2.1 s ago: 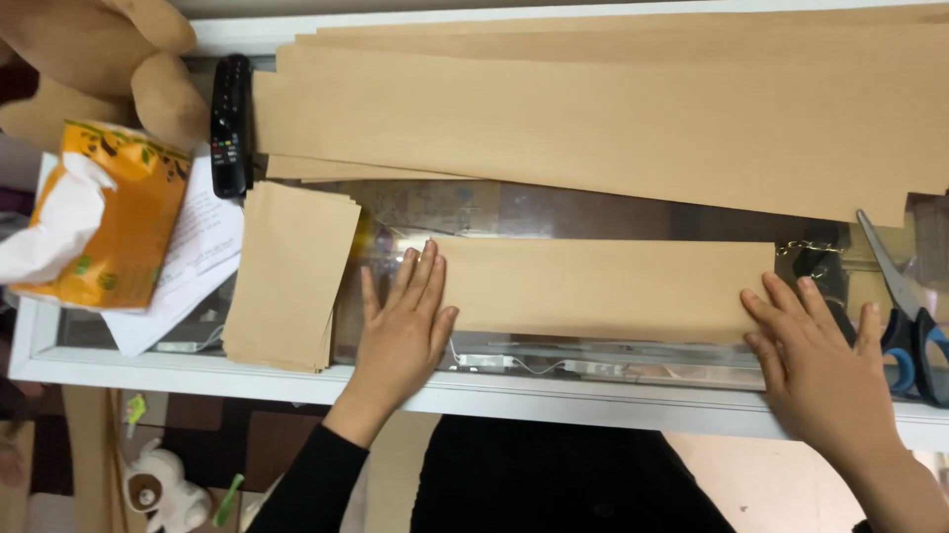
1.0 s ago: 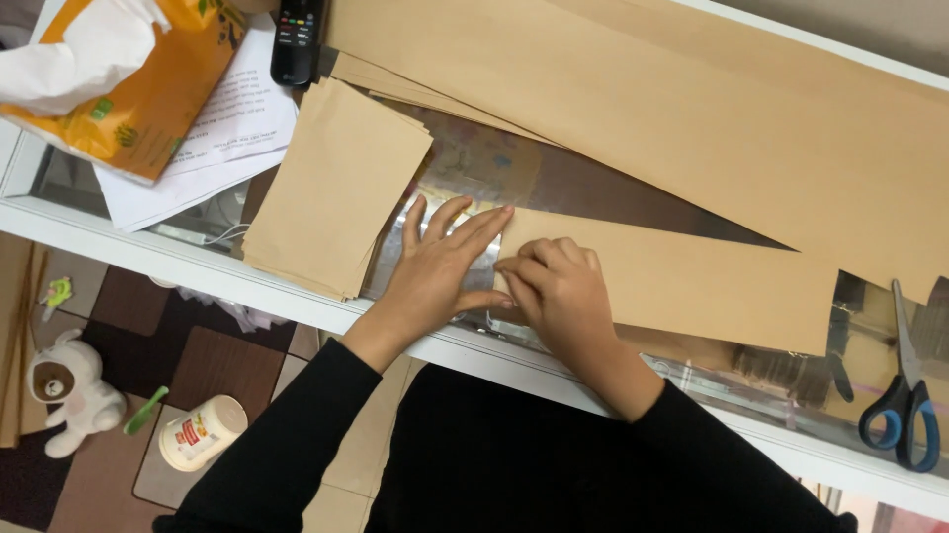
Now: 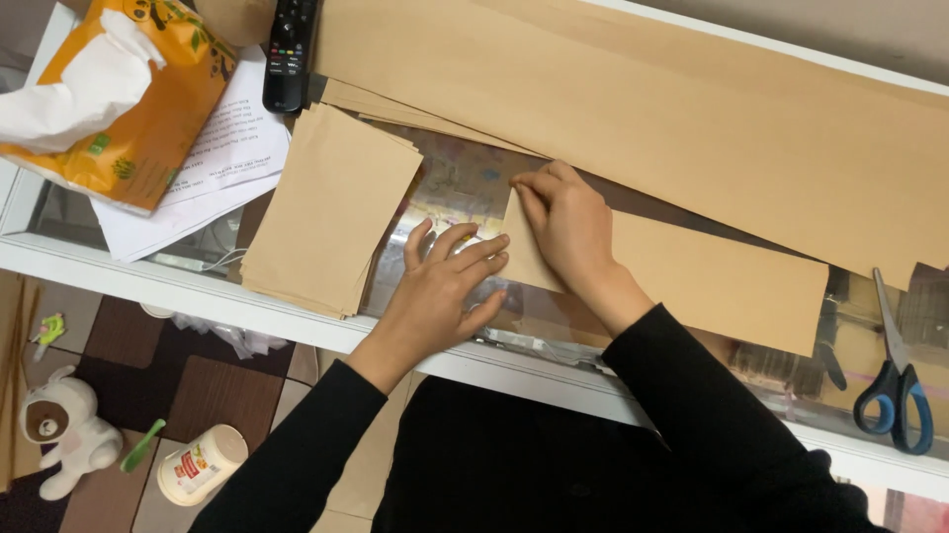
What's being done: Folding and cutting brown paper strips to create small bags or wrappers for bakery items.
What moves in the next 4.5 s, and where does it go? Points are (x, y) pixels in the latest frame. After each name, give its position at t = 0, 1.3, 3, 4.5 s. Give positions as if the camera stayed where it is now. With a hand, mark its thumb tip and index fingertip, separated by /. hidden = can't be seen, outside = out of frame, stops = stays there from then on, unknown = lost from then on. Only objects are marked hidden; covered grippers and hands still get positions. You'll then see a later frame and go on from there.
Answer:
black and blue scissors: (896, 367) (896, 367) (896, 367) (696, 429)
brown paper strip: (664, 271) (661, 259) (755, 219) (616, 220)
left hand: (504, 294)/(506, 264) (532, 308)/(528, 247) unknown
right hand: (521, 191)/(515, 182) (765, 285)/(839, 275) (929, 279)/(883, 274) (737, 485)/(700, 425)

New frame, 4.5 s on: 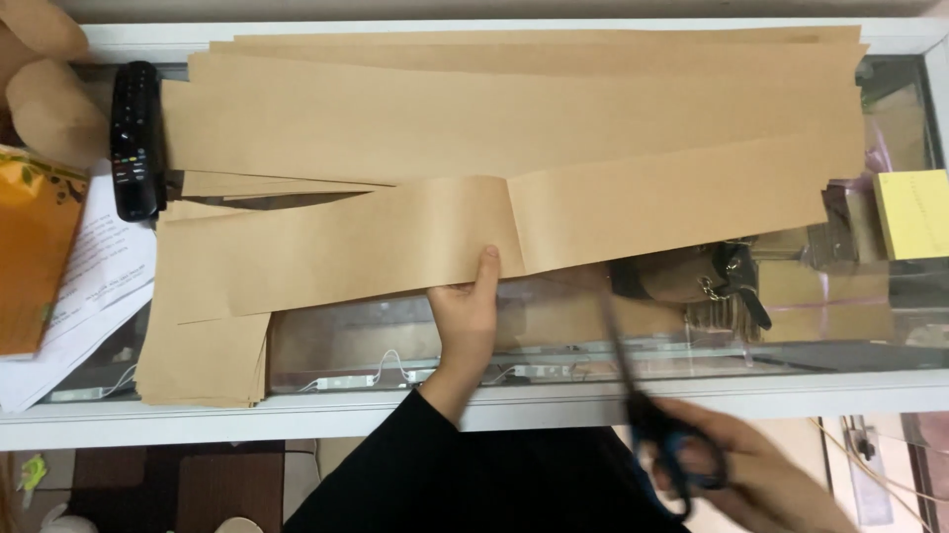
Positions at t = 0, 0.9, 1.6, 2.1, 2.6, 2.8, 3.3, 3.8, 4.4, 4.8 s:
black and blue scissors: (641, 407) (536, 324) stops
brown paper strip: (504, 228) (477, 235) stops
right hand: (685, 456)/(647, 400) (559, 345)/(527, 336) (561, 343)/(527, 330) (563, 340)/(528, 329) (563, 339)/(526, 329) (564, 337)/(527, 329) (562, 337)/(525, 328) (549, 346)/(525, 335) (546, 356)/(543, 361) (548, 357)/(549, 363)

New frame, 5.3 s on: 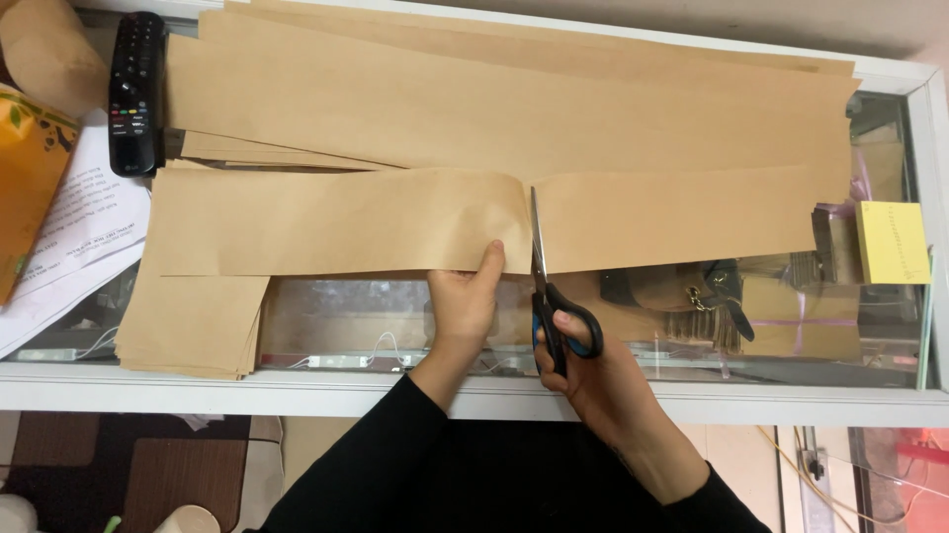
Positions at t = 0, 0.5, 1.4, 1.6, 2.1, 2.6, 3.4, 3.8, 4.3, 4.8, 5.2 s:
black and blue scissors: (544, 292) (544, 288) (543, 280) (543, 280) (580, 265) (632, 240) (640, 246) stops
brown paper strip: (489, 221) (485, 220) (358, 224) (357, 224) (358, 224) (440, 291) (491, 309) (512, 340) (541, 376) (544, 347) (482, 285)
left hand: (497, 243)/(490, 230) (497, 241)/(489, 229) (499, 243)/(490, 229) (499, 243)/(489, 230) (497, 256)/(466, 230) (538, 355)/(525, 316) (441, 314)/(455, 297) (487, 331)/(501, 329) (527, 358)/(514, 404) (524, 358)/(531, 362) (425, 267)/(405, 227)
right hand: (556, 316)/(544, 323) (548, 312)/(545, 323) (547, 308)/(546, 322) (550, 307)/(547, 322) (571, 300)/(576, 270) (642, 283)/(635, 261) (547, 344)/(539, 361) (551, 352)/(568, 317) (584, 299)/(572, 281) (591, 279)/(583, 275) (557, 276)/(556, 271)

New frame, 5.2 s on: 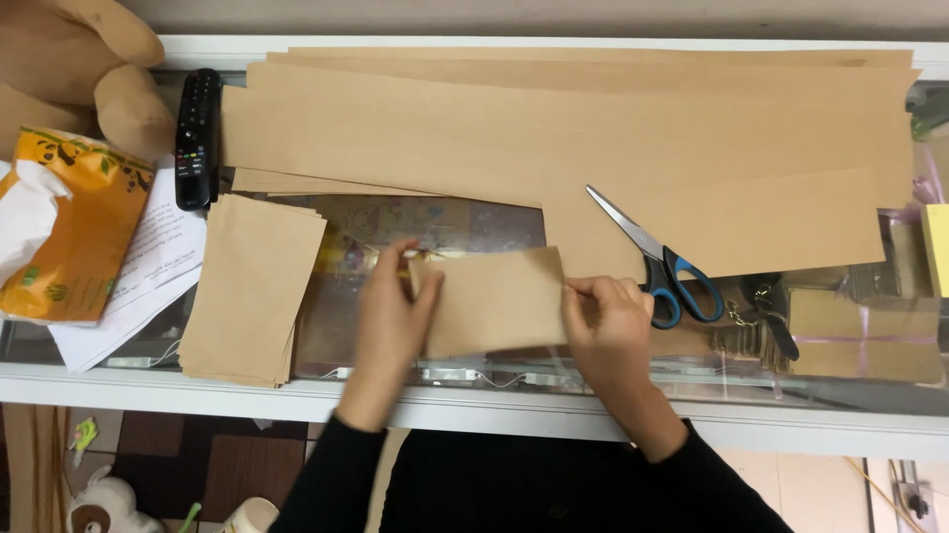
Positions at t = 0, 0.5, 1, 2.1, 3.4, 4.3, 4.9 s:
brown paper strip: (494, 302) (492, 291) (491, 288) (483, 302) (481, 301) (490, 308) (413, 336)
left hand: (438, 286)/(419, 248) (488, 310)/(483, 267) (484, 305)/(478, 260) (429, 349)/(408, 282) (432, 357)/(396, 278) (440, 367)/(425, 322) (414, 374)/(405, 344)
right hand: (571, 292)/(570, 287) (567, 281)/(568, 281) (565, 278)/(569, 280) (548, 283)/(572, 254) (407, 317)/(418, 313) (552, 340)/(571, 310) (481, 427)/(464, 371)

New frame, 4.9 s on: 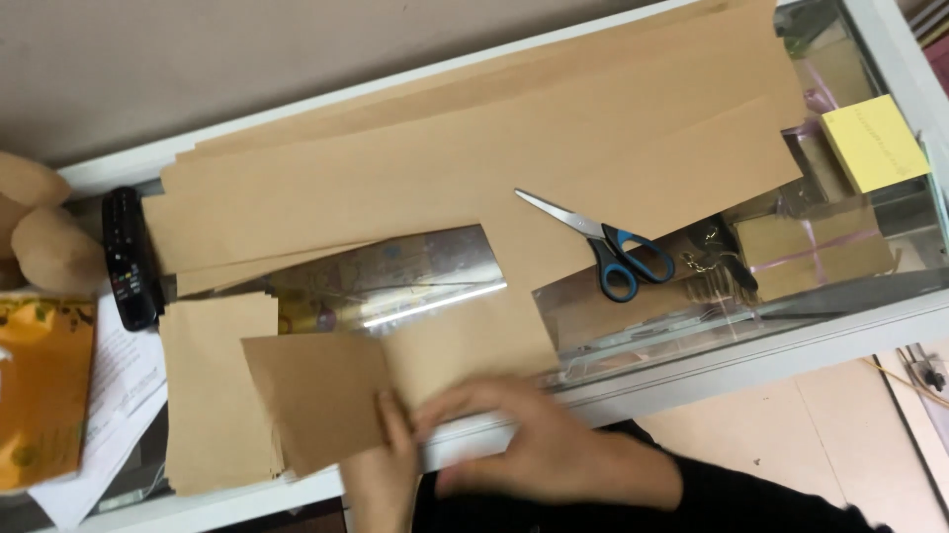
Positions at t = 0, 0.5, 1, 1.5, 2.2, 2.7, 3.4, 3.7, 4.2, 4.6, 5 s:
black and blue scissors: (605, 243) (607, 246) (622, 316) (531, 389) (497, 354) (497, 355) (498, 359) (495, 360) (498, 359) (489, 329) (487, 325)
brown paper strip: (394, 382) (348, 362) (440, 271) (434, 260) (431, 268) (429, 267) (423, 268) (414, 268) (407, 272) (421, 278) (416, 276)
left hand: (406, 419)/(388, 392) (382, 374)/(353, 349) (410, 290)/(408, 283) (426, 266)/(428, 280) (433, 273)/(439, 318) (429, 274)/(432, 279) (420, 273)/(423, 273) (418, 277)/(400, 260) (420, 278)/(410, 262) (432, 283)/(433, 271) (427, 284)/(432, 268)
right hand: (456, 462)/(428, 411) (621, 281)/(628, 249) (632, 355)/(615, 326) (562, 417)/(526, 394) (518, 383)/(490, 370) (515, 390)/(490, 375) (514, 401)/(490, 368) (513, 402)/(489, 367) (515, 396)/(490, 370) (507, 366)/(483, 351) (501, 363)/(476, 340)

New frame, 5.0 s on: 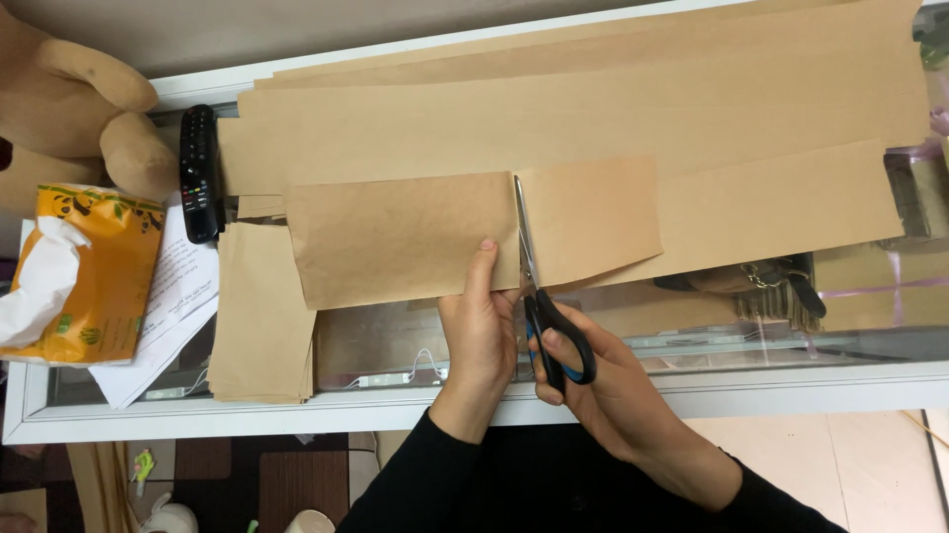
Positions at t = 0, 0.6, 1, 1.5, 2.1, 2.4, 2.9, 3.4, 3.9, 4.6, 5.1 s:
black and blue scissors: (537, 296) (534, 297) (539, 293) (534, 320) (786, 242) (777, 238) (783, 249) stops
brown paper strip: (474, 234) (473, 237) (418, 246) (401, 259) (528, 258) (575, 249) (575, 248) (619, 244) (569, 284) (271, 308) (268, 315)
half-length brown paper strip: (727, 210) (727, 210) (727, 210) (727, 210) (727, 210) (727, 210) (727, 210) (727, 210) (727, 210) (693, 226) (684, 248)
small brown paper rectangle: hidden hidden (614, 232) (614, 232) (614, 232) (628, 230) (650, 228) (644, 229) (532, 301) (256, 318) hidden
left hand: (486, 243)/(491, 229) (487, 244)/(491, 233) (493, 251)/(501, 256) (471, 260)/(474, 262) (580, 265)/(579, 280) (642, 253)/(647, 270) (536, 299)/(515, 253) (510, 292)/(455, 242) (466, 312)/(466, 274) (213, 387)/(192, 383) (488, 347)/(479, 310)
right hand: (546, 335)/(522, 309) (544, 342)/(522, 305) (551, 331)/(525, 303) (544, 352)/(522, 329) (783, 281)/(809, 241) (782, 269)/(788, 240) (640, 236)/(667, 201) (644, 244)/(639, 242) (646, 289)/(626, 259) (546, 314)/(578, 255) (567, 315)/(560, 283)

